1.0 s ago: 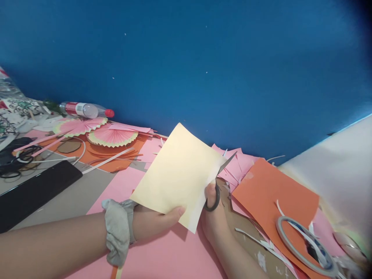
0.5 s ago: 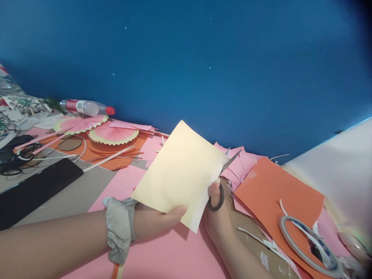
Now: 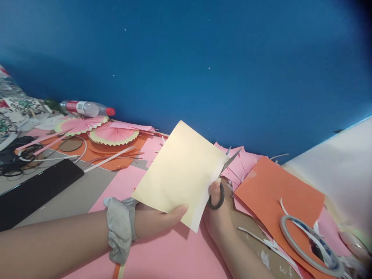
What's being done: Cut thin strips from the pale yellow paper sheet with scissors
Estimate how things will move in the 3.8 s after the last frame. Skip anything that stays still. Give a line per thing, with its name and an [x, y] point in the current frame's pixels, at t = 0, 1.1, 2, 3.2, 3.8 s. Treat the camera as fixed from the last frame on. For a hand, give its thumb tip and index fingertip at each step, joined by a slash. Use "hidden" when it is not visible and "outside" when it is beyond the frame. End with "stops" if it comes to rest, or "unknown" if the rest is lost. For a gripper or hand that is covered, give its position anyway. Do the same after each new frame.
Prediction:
right hand: [215, 176]/[200, 165] [222, 173]/[204, 161] [223, 172]/[204, 160] [224, 173]/[210, 158] [222, 174]/[209, 160]

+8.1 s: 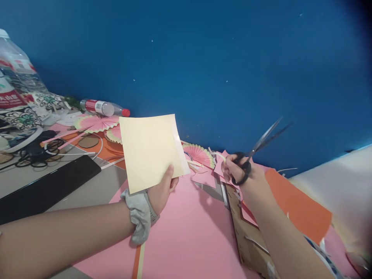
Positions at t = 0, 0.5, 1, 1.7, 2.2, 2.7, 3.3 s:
pale yellow paper sheet: [152, 151] [154, 154] [155, 156] [151, 154] [156, 156] [155, 157] [154, 159]
black-handled scissors: [249, 157] [211, 166] [204, 200] [201, 207] stops
right hand: [225, 163]/[231, 168] [202, 172]/[205, 173] [205, 206]/[185, 208] [200, 218]/[184, 213] [200, 218]/[183, 212] [199, 219]/[183, 213] [201, 218]/[184, 215]

